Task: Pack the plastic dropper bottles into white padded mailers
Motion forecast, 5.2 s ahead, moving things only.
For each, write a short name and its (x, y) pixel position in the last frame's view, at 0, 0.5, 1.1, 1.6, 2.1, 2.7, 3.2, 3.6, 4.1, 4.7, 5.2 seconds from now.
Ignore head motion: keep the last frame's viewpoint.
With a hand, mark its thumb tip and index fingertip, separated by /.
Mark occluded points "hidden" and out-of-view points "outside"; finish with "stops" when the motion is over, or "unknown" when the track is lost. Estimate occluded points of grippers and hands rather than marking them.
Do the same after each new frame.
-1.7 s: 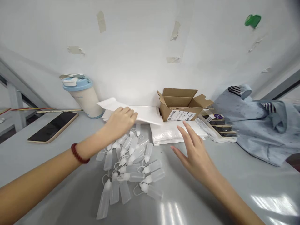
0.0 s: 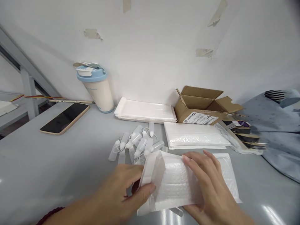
white padded mailer: (187, 181) (182, 169) (182, 168) (190, 160) (213, 146) (190, 157) (179, 179) (200, 154) (193, 164) (179, 168) (187, 160)
clear plastic dropper bottle: hidden (125, 146) (154, 159) (173, 153) hidden hidden hidden hidden hidden hidden hidden
clear plastic dropper bottle: (151, 184) (151, 184) (151, 184) (151, 184) (151, 184) (154, 182) (183, 165) (201, 155) hidden hidden hidden
clear plastic dropper bottle: hidden hidden hidden hidden hidden hidden hidden hidden (139, 159) (156, 162) hidden
left hand: (151, 183)/(138, 196) (130, 144)/(127, 144) (138, 162)/(145, 157) (123, 163)/(136, 155) (143, 183)/(141, 184) (144, 179)/(144, 185) (148, 180)/(156, 173) (136, 150)/(138, 152) (141, 156)/(141, 162) (138, 165)/(142, 172) (134, 158)/(145, 154)
right hand: (184, 186)/(182, 158) (193, 174)/(187, 157) (189, 175)/(179, 155) (198, 171)/(191, 151) (207, 164)/(206, 144) (197, 169)/(194, 148) (189, 183)/(179, 161) (204, 169)/(208, 146) (202, 171)/(199, 150) (193, 180)/(185, 156) (202, 169)/(199, 146)

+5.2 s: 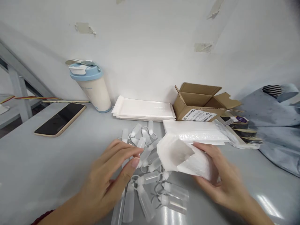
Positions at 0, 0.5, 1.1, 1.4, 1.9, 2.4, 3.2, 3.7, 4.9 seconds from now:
white padded mailer: (187, 157) (175, 185) (187, 174) (190, 170) (198, 175) (245, 157) (204, 134) (201, 130) (201, 130)
white padded mailer: (143, 109) (143, 109) (143, 109) (143, 109) (143, 109) (143, 109) (143, 109) (145, 108) (163, 125)
left hand: (134, 158)/(145, 154) (150, 164)/(139, 186) (148, 164)/(145, 187) (151, 182)/(162, 174) (152, 187)/(163, 175) (166, 142)/(164, 151) (154, 119)/(153, 113) (146, 115)/(145, 110) (143, 130)/(153, 125)
right hand: (202, 166)/(199, 143) (186, 190)/(175, 166) (174, 194)/(157, 175) (182, 192)/(163, 174) (184, 205)/(162, 186) (208, 169)/(203, 164) (197, 142)/(188, 128) (194, 141)/(188, 127) (195, 147)/(235, 133)

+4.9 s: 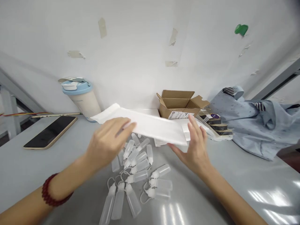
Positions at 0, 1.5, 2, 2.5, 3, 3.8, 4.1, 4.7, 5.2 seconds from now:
white padded mailer: (143, 125) (173, 175) (178, 162) (179, 162) (178, 162) (172, 157) (172, 158) (174, 164) (175, 165)
clear plastic dropper bottle: (162, 184) (162, 184) (162, 184) (161, 182) (147, 188) hidden hidden hidden hidden
clear plastic dropper bottle: (159, 194) (159, 194) (159, 194) (159, 194) (159, 194) (159, 194) (161, 210) (149, 163) hidden
left hand: (126, 130)/(135, 126) (148, 166)/(141, 181) (151, 195)/(150, 194) (144, 197)/(144, 197) (130, 187)/(131, 188) (143, 203)/(140, 197) (147, 208)/(142, 218) (134, 169)/(136, 175) (137, 174)/(151, 170)
right hand: (173, 141)/(191, 123) (171, 185)/(157, 159) (187, 171)/(169, 148) (185, 171)/(166, 149) (182, 171)/(164, 149) (179, 162)/(169, 141) (177, 165)/(166, 143) (173, 172)/(160, 151) (173, 173)/(159, 152)

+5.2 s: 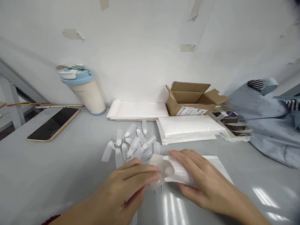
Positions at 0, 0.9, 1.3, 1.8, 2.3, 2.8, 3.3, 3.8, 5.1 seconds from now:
white padded mailer: (187, 171) (186, 158) (187, 165) (191, 175) (178, 173) (164, 158) (174, 177) (174, 169) (177, 177)
clear plastic dropper bottle: (165, 179) (174, 185) (158, 167) (160, 168) (162, 170) hidden hidden hidden hidden
left hand: (144, 179)/(161, 177) (152, 188)/(152, 201) (136, 171)/(139, 178) (150, 177)/(154, 187) (142, 166)/(134, 187) (136, 156)/(132, 174) (139, 170)/(130, 186) (141, 183)/(152, 181) (155, 201)/(143, 190)
right hand: (183, 178)/(169, 154) (189, 166)/(180, 141) (183, 173)/(171, 150) (177, 190)/(158, 168) (174, 186)/(172, 157) (172, 181)/(168, 159) (175, 185)/(167, 150) (176, 175)/(171, 146) (170, 179)/(162, 158)

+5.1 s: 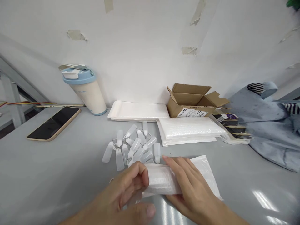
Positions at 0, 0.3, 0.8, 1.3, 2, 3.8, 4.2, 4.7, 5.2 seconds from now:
white padded mailer: (178, 179) (174, 171) (187, 177) (190, 176) (192, 171) (179, 137) (200, 129) (195, 122) (195, 123)
left hand: (156, 203)/(144, 192) (137, 171)/(134, 168) (141, 165)/(142, 162) (142, 166)/(142, 168) (149, 186)/(161, 175) (148, 146)/(151, 153) (175, 128)/(169, 134) (174, 123)/(168, 127) (163, 119)/(158, 122)
right hand: (170, 180)/(163, 160) (180, 179)/(169, 154) (172, 188)/(158, 159) (169, 187)/(154, 173) (174, 180)/(160, 165) (222, 133)/(216, 133) (232, 124)/(231, 133) (226, 122)/(227, 126) unknown

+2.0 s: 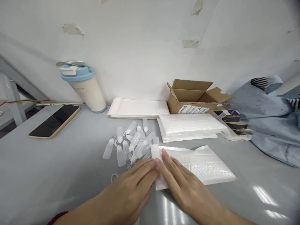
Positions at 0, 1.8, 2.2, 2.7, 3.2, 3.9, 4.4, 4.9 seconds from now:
white padded mailer: (192, 166) (179, 133) (199, 125) (195, 118) stops
white padded mailer: (138, 108) (138, 108) (138, 108) (138, 108) (138, 108) (140, 107) (137, 96) (171, 176)
left hand: (149, 181)/(161, 171) (148, 142)/(151, 150) (175, 125)/(169, 130) (174, 119)/(168, 123) (163, 116)/(158, 119) (136, 113)/(135, 112) (124, 101)/(127, 98) (146, 178)/(159, 167)
right hand: (174, 176)/(161, 161) (223, 128)/(217, 129) (234, 119)/(233, 128) (227, 118)/(228, 122) unknown

